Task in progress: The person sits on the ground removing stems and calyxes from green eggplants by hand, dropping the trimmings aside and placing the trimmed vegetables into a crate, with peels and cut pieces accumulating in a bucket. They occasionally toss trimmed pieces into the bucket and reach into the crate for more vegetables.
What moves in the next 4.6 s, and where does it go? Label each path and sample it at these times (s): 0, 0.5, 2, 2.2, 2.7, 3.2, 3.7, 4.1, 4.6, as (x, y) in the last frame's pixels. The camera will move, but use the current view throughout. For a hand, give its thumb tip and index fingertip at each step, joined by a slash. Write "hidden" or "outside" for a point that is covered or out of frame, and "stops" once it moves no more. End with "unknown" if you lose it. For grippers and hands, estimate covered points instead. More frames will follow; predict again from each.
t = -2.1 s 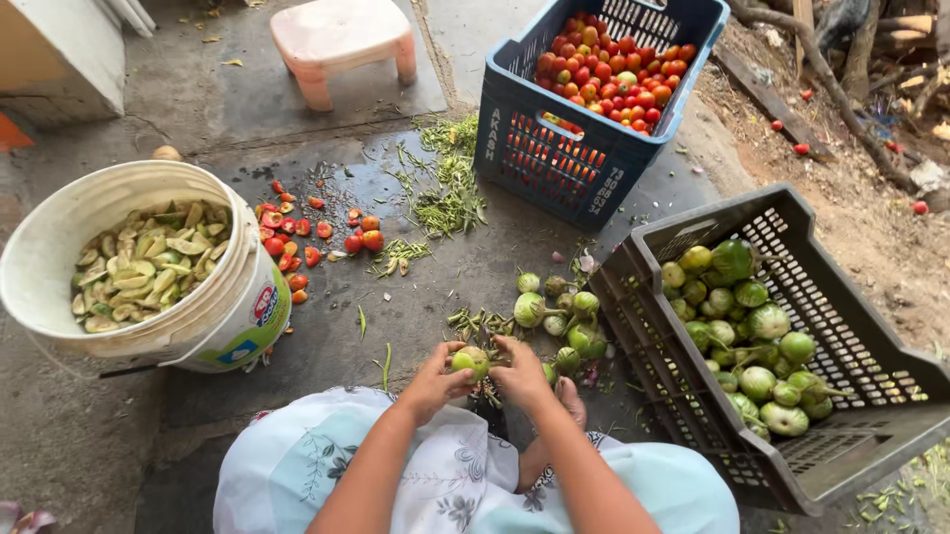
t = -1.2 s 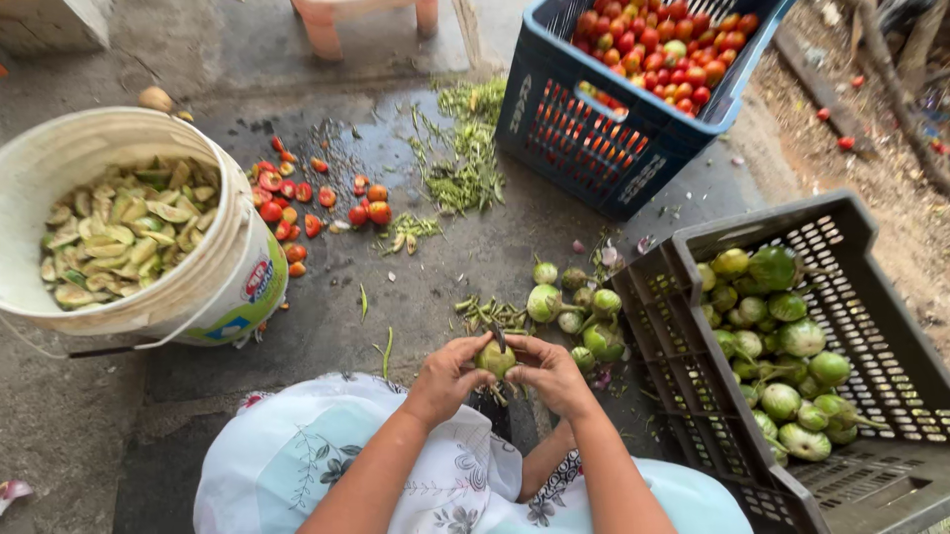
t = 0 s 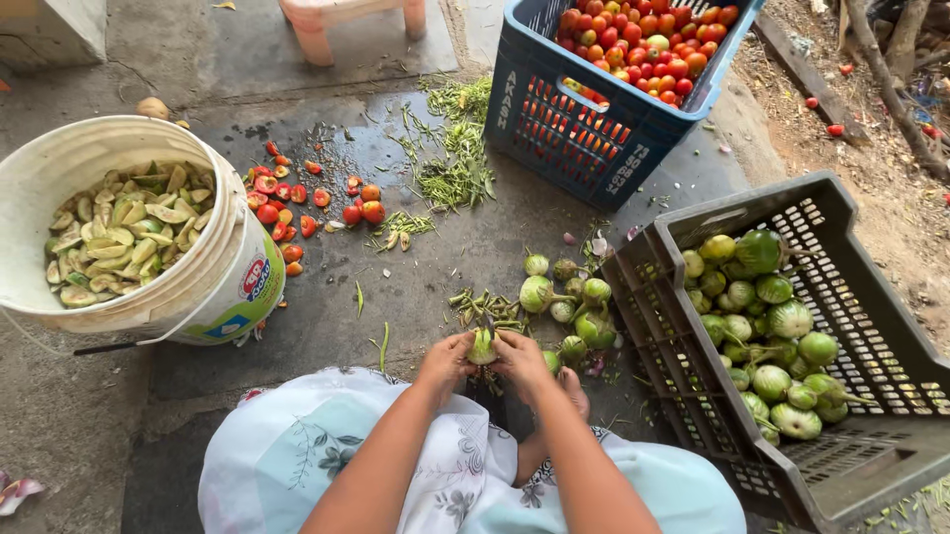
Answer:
green eggplant (cut into wedges): (481, 347) (485, 320) (547, 333) (558, 341) (605, 348) (552, 346) (489, 324) (484, 318) (482, 339)
left hand: (473, 334)/(482, 335) (480, 324)/(478, 305) (478, 386)/(472, 377) (489, 389)/(488, 378) (500, 388)/(500, 376) (495, 387)/(491, 371) (485, 338)/(484, 313) (483, 338)/(487, 301) (483, 333)/(488, 327)
right hand: (495, 342)/(488, 335) (496, 327)/(496, 308) (534, 327)/(539, 310) (548, 332)/(552, 312) (592, 357)/(608, 310) (546, 364)/(552, 319) (502, 342)/(505, 314) (503, 330)/(501, 319) (498, 335)/(495, 334)

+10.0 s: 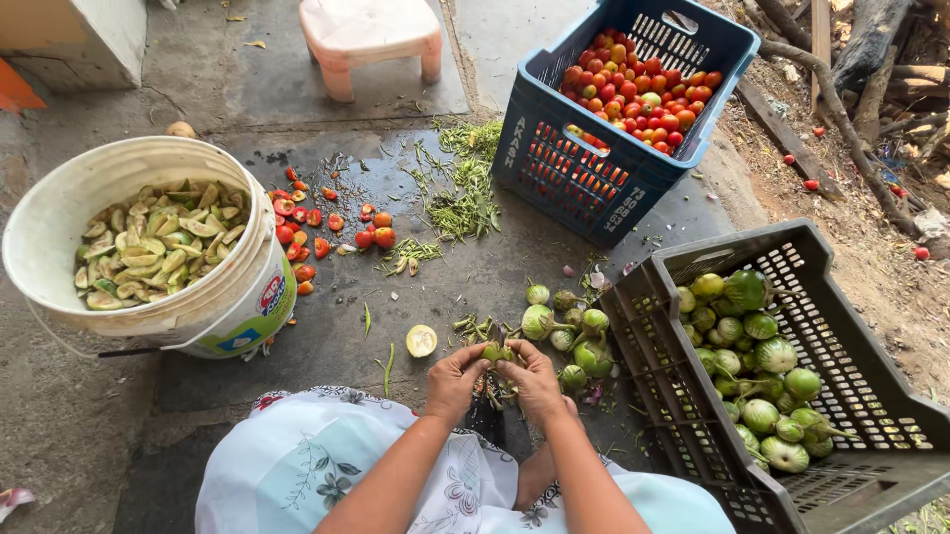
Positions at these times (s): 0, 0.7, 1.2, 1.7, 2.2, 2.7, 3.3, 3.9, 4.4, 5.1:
green eggplant (cut into wedges): (496, 353) (491, 354) (483, 375) (485, 355) (494, 361) (502, 354) (501, 361) (497, 371) (498, 355) (491, 395)
left hand: (486, 362)/(487, 344) (480, 358)/(477, 347) (472, 361)/(479, 367) (477, 353)/(480, 344) (483, 367)/(482, 352) (485, 360)/(486, 340) (483, 364)/(482, 350) (479, 358)/(483, 353) (483, 357)/(483, 343) (477, 362)/(495, 368)
right hand: (498, 363)/(498, 348) (495, 359)/(497, 352) (490, 366)/(487, 365) (491, 355)/(493, 342) (488, 368)/(494, 347) (494, 362)/(499, 343) (491, 366)/(494, 354) (493, 364)/(494, 358) (491, 360)/(494, 347) (486, 414)/(486, 368)

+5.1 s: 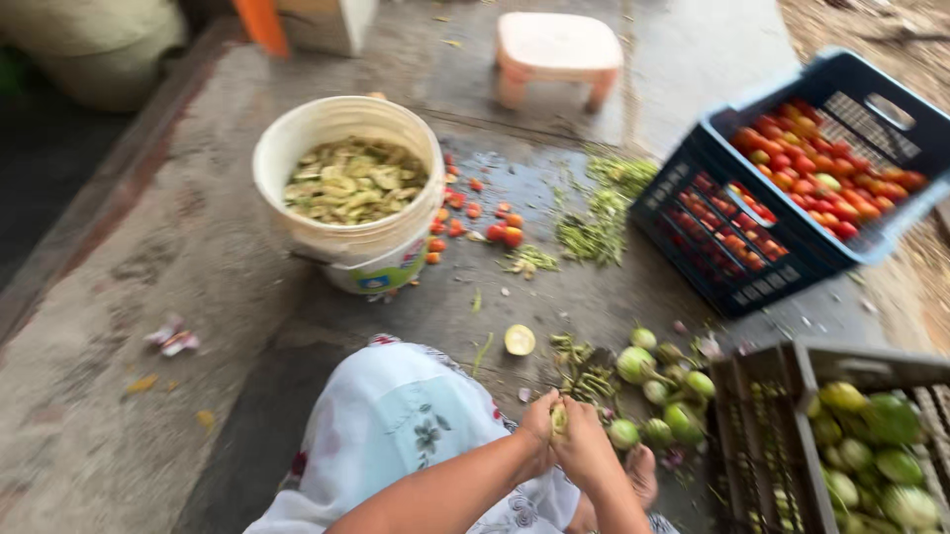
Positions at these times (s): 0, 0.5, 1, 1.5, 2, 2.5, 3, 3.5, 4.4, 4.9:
green eggplant (cut into wedges): (560, 423) (448, 234) (337, 187) stops
green eggplant half: (520, 340) (520, 340) (520, 340) (536, 346) (575, 390) (582, 381) (569, 386) (565, 375) stops
left hand: (558, 386)/(574, 399) (417, 210)/(455, 207) (537, 305)/(534, 285) (542, 352)/(536, 342) (573, 406)/(568, 378) (573, 398)/(588, 358) (560, 397)/(570, 374) (560, 377)/(566, 361) (562, 395)/(568, 368) (561, 388)/(565, 362)
right hand: (554, 438)/(567, 394) (634, 421)/(642, 387) (622, 425)/(624, 403) (608, 421)/(607, 407) (583, 408)/(585, 388) (588, 399)/(588, 384) (577, 402)/(575, 396) (575, 387)/(571, 382) stops

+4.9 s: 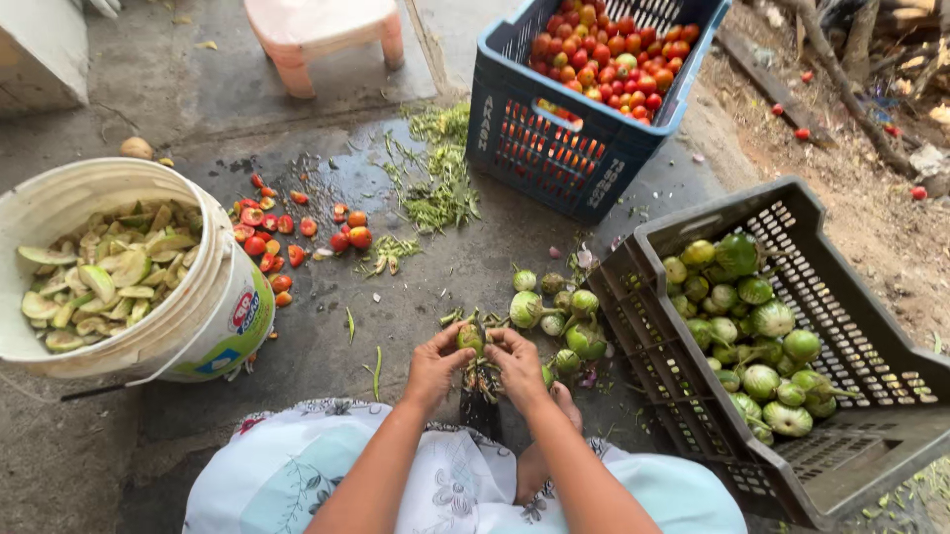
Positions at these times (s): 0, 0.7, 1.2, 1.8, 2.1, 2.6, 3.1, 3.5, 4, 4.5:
green eggplant half: (471, 340) (466, 354) (477, 343) (471, 341) (470, 367) (484, 348) (481, 355) (480, 346) (474, 346) (486, 352)
left hand: (471, 354)/(466, 327) (467, 358)/(463, 341) (470, 358)/(469, 336) (464, 347)/(465, 335) (465, 355)/(467, 349) (477, 361)/(476, 342) (473, 364)/(472, 346) stops

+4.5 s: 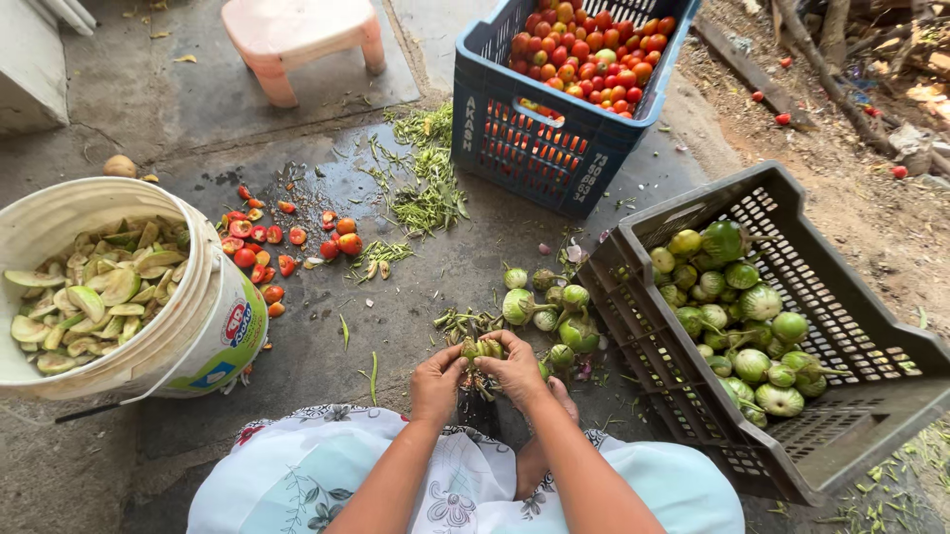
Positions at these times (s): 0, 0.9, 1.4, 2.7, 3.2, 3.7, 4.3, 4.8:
green eggplant half: (481, 350) (482, 348) (478, 364) (428, 333) (86, 277) stops
small round green eggplant: (542, 371) (542, 371) (542, 371) (542, 371) (537, 354) (529, 358) (463, 354) (460, 345)
left hand: (464, 360)/(464, 346) (462, 357)/(462, 345) (466, 352)/(467, 352) (384, 310)/(412, 310) (61, 156)/outside (473, 368)/(471, 355) (466, 367)/(466, 335) (465, 362)/(458, 328)
right hand: (475, 361)/(479, 342) (481, 354)/(480, 341) (479, 354)/(477, 354) (520, 350)/(520, 331) (542, 351)/(549, 331) (533, 359)/(542, 342) (492, 359)/(488, 342) (486, 343)/(483, 335)

